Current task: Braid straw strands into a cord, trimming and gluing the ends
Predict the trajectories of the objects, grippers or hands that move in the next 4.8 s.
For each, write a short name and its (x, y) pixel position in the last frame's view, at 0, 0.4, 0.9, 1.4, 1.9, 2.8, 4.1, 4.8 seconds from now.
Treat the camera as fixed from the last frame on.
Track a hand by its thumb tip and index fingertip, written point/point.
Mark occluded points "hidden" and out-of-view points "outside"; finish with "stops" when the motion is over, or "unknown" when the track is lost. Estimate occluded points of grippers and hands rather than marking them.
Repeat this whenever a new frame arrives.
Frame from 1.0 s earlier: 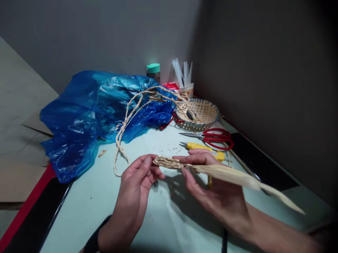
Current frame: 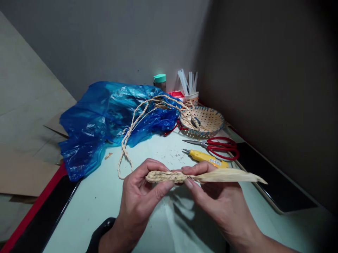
braided straw piece with husk tails: (177, 177) (182, 175) (174, 174) (161, 175) (157, 177) (181, 205) (179, 172) (196, 157)
left hand: (173, 178)/(169, 175) (171, 176)/(169, 160) (173, 180)/(166, 165) (157, 176)/(157, 158) (155, 169)/(161, 166) (180, 188)/(194, 192) (181, 175)/(186, 183) (166, 149)/(165, 146)
right hand: (185, 178)/(186, 178) (189, 180)/(188, 176) (183, 179)/(180, 174) (185, 195)/(168, 183) (187, 207)/(164, 190) (184, 164)/(167, 166) (178, 156)/(169, 163) (200, 134)/(186, 142)

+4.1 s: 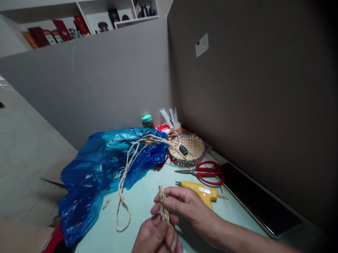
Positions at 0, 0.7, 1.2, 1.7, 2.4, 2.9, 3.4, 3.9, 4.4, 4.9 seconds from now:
braided straw piece with husk tails: (165, 213) (177, 194) (182, 193) (185, 188) (156, 238) (168, 222) (169, 223) (169, 226) (163, 230) (165, 231)
long twisted straw cord: (128, 163) (128, 163) (133, 151) (147, 149) (135, 172) (129, 177) stops
left hand: (167, 216)/(176, 223) (151, 192)/(151, 188) (174, 147)/(181, 146) (156, 149)/(162, 146) (133, 184)/(149, 182) (131, 188)/(141, 190) (154, 206)/(157, 211) (153, 210)/(157, 214) (152, 215)/(155, 204) (157, 215)/(154, 201)
right hand: (160, 198)/(155, 205) (176, 172)/(168, 180) (176, 171)/(170, 181) (181, 167)/(174, 175) (156, 241)/(159, 243) (160, 213)/(156, 223) (165, 201)/(158, 200) (164, 204)/(158, 205) (163, 213)/(154, 207) (163, 209)/(153, 205)

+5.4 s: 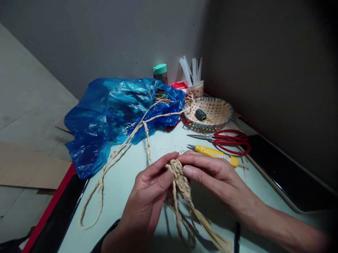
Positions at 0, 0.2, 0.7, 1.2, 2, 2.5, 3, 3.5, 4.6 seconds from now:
braided straw piece with husk tails: (185, 190) (187, 192) (190, 191) (187, 190) (187, 193) (174, 175) (177, 178) (175, 172) (183, 173)
long twisted straw cord: (135, 132) (135, 132) (137, 132) (138, 132) (139, 133) (135, 132) (135, 130) (134, 130) (126, 131)
left hand: (179, 170)/(176, 154) (181, 176)/(179, 159) (181, 176)/(179, 166) (176, 176)/(174, 165) (173, 173)/(172, 162) (156, 162)/(154, 155) (156, 157)/(153, 152) (157, 154)/(151, 139) (165, 161)/(171, 171)
right hand: (181, 168)/(167, 161) (182, 168)/(169, 166) (180, 168)/(179, 160) (181, 167)/(180, 165) (181, 168)/(179, 170) (166, 216)/(162, 176) (175, 189)/(164, 173) (177, 178)/(173, 186) (182, 171)/(179, 172)

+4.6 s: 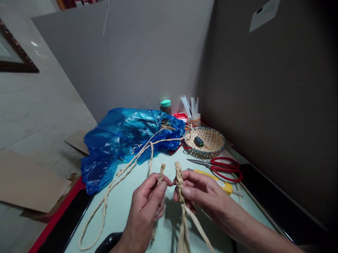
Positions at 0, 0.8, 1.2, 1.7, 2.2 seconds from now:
braided straw piece with husk tails: (181, 193) (179, 185) (167, 204) (168, 196) (168, 196)
left hand: (167, 179)/(171, 189) (177, 191)/(180, 177) (166, 178)/(165, 175) (168, 177)/(169, 186) (167, 181)/(171, 188)
right hand: (180, 187)/(178, 189) (177, 190)/(173, 188) (179, 200)/(175, 194) (221, 176)/(231, 187) (218, 200)/(224, 198)

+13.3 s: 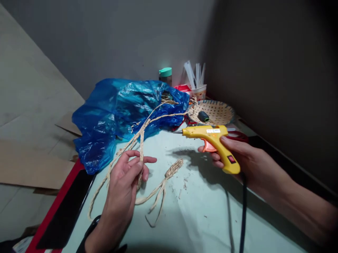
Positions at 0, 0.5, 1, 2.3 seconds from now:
long twisted straw cord: (140, 134) (145, 131) (149, 125) (187, 124)
yellow hot glue gun: (212, 137) (223, 149) (245, 159) (245, 159)
left hand: (146, 156)/(140, 155) (151, 160)/(146, 155) (172, 170)/(163, 162) (178, 177)/(181, 164)
right hand: (218, 141)/(208, 142) (225, 156)/(217, 157) (207, 181)/(191, 177) (243, 84)/(232, 89)

